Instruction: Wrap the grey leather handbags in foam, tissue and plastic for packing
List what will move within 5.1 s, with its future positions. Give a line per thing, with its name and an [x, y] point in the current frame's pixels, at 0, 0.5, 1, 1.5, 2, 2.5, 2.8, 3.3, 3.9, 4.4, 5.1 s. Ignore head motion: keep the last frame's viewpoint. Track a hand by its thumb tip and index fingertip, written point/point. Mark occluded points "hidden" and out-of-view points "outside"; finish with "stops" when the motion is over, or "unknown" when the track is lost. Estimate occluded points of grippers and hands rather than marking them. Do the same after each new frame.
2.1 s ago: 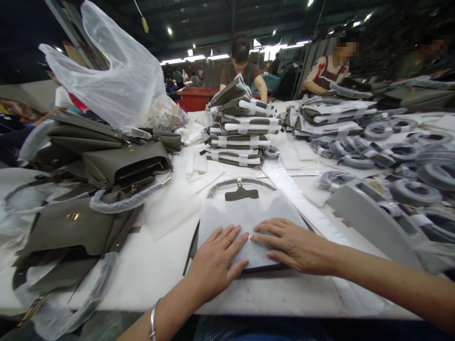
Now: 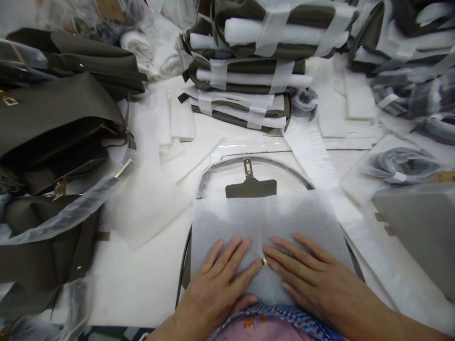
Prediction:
grey leather handbag: [262, 248] [262, 248] [262, 248] [262, 248] [262, 248] [258, 233] [258, 236] [259, 239] [263, 241] [264, 238] [259, 239]
white tissue sheet: [264, 251] [264, 248] [263, 247] [260, 230] [258, 227] [258, 229] [259, 233] [259, 236] [263, 244] [268, 251] [263, 258]
left hand: [252, 299]/[261, 262] [251, 290]/[258, 257] [247, 294]/[254, 258] [242, 232]/[240, 211] [250, 242]/[233, 210] [249, 247]/[233, 213] [248, 249]/[231, 212] [251, 247]/[228, 221] [247, 258]/[266, 248] [256, 306]/[274, 270] [244, 302]/[268, 281]
right hand: [287, 281]/[264, 261] [279, 270]/[261, 254] [282, 271]/[262, 248] [280, 232]/[266, 208] [273, 222]/[271, 208] [273, 219]/[275, 206] [270, 223]/[280, 212] [270, 227]/[280, 214] [270, 229]/[278, 212] [281, 246]/[264, 210] [290, 284]/[271, 239]

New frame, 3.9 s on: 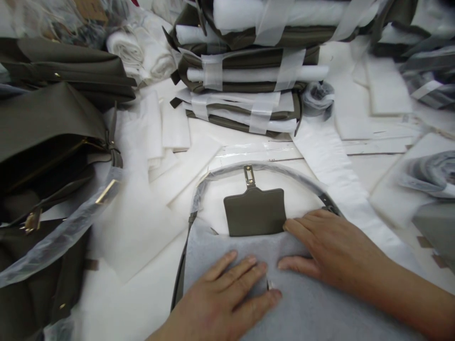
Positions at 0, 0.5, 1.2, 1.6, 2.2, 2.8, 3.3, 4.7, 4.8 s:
grey leather handbag: [274, 270] [270, 258] [265, 251] [268, 255] [265, 262] [265, 259] [265, 261] [271, 264] [270, 262]
white tissue sheet: [274, 284] [281, 296] [276, 306] [279, 315] [272, 331] [273, 329] outside outside outside
left hand: [254, 309]/[279, 295] outside/[291, 326] outside/[282, 339] outside/[282, 340] outside outside outside outside outside
right hand: [282, 260]/[290, 237] [298, 292]/[275, 242] outside/[285, 281] [253, 201]/[249, 178] [291, 321]/[262, 316] [288, 332]/[266, 313] [274, 307]/[273, 306] [180, 277]/[173, 243] [153, 255]/[153, 221]

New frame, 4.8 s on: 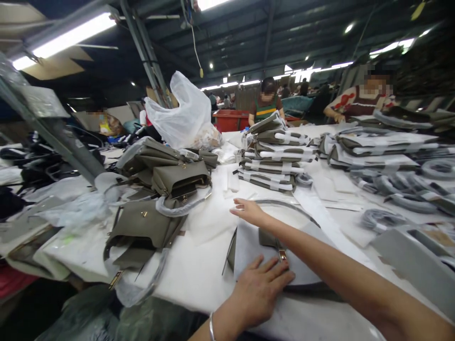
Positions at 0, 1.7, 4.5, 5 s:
left hand: [284, 293]/[296, 276] [273, 276]/[292, 276] unknown
right hand: [232, 212]/[232, 203] [329, 183]/[324, 179] [351, 192]/[351, 179] unknown

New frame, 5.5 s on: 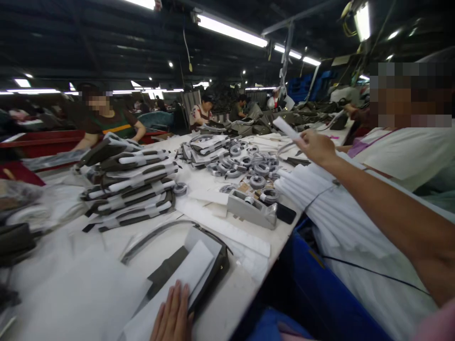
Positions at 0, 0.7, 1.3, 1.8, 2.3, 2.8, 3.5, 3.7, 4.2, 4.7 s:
grey leather handbag: [174, 282] [174, 286] [176, 284] [177, 291] [175, 292] [173, 294] [175, 296] [175, 296] [166, 300] [152, 296]
white tissue sheet: [183, 275] [175, 288] [176, 287] [173, 299] [172, 300] [171, 303] [173, 306] [172, 306] [162, 312] [139, 314]
folded white foam pad: [173, 292] [175, 284] [175, 283] [174, 289] [176, 289] [176, 289] [176, 290] [175, 292] [163, 303] [131, 306]
white foam roll: [334, 154] [239, 321] [198, 301] [198, 300] [194, 302] hidden hidden hidden [189, 303] [165, 291]
left hand: [182, 311]/[185, 290] [174, 324]/[187, 283] [168, 319]/[184, 281] [182, 321]/[184, 286] [174, 326]/[188, 288] [183, 322]/[191, 285] [195, 302]/[202, 273] [197, 302]/[202, 274] [197, 309]/[194, 283] [164, 304]/[154, 284]
right hand: [294, 137]/[305, 137] [235, 335]/[217, 340] outside [214, 319]/[197, 332] [224, 275]/[224, 286] [213, 276]/[199, 274] [237, 264]/[234, 241] [231, 269]/[227, 253] [218, 271]/[213, 258] [230, 237]/[223, 231]

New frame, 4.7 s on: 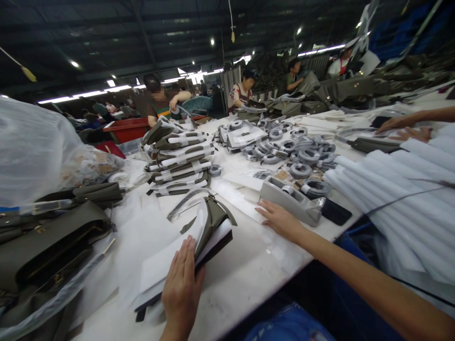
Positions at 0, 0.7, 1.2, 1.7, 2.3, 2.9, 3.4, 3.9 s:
grey leather handbag: [191, 252] [185, 256] [185, 252] [195, 257] [204, 269] [203, 269] [201, 261] [202, 258]
white tissue sheet: [181, 261] [176, 266] [176, 263] [193, 265] [204, 277] [202, 277] [201, 268] [201, 264]
folded white foam pad: [176, 254] [172, 258] [172, 256] [192, 252] [203, 269] [202, 268] [200, 257] [201, 255]
white foam roll: [200, 252] [197, 258] [195, 256] [213, 262] hidden hidden hidden hidden
clear plastic strip: [262, 230] [261, 225] [247, 249] [250, 254] [243, 243] [242, 246] [235, 247] [231, 257]
left hand: [199, 261]/[193, 243] [196, 261]/[188, 244] [195, 260]/[187, 243] [203, 269]/[212, 247] [222, 287]/[229, 267] [218, 288]/[227, 269] [215, 275]/[224, 257] [207, 280]/[220, 249]
right hand: [262, 223]/[255, 215] [256, 216]/[255, 217] [245, 237]/[238, 237] [235, 241]/[231, 231] [220, 214]/[220, 213] [214, 212]/[217, 209] [223, 222]/[216, 201] [246, 267]/[233, 271]

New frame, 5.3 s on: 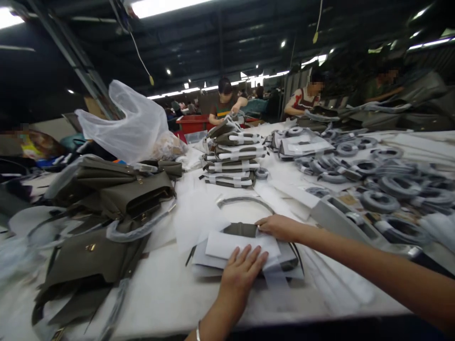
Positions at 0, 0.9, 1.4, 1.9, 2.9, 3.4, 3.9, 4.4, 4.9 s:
clear plastic strip: [272, 260] [272, 259] [272, 258] [277, 264] [275, 262] [275, 262] [274, 255] [274, 250] [275, 251]
left hand: [254, 266]/[267, 255] [251, 267]/[266, 255] [245, 258]/[264, 242] [246, 259]/[263, 240] [249, 257]/[264, 243] [250, 266]/[266, 243] [266, 260]/[274, 247] stops

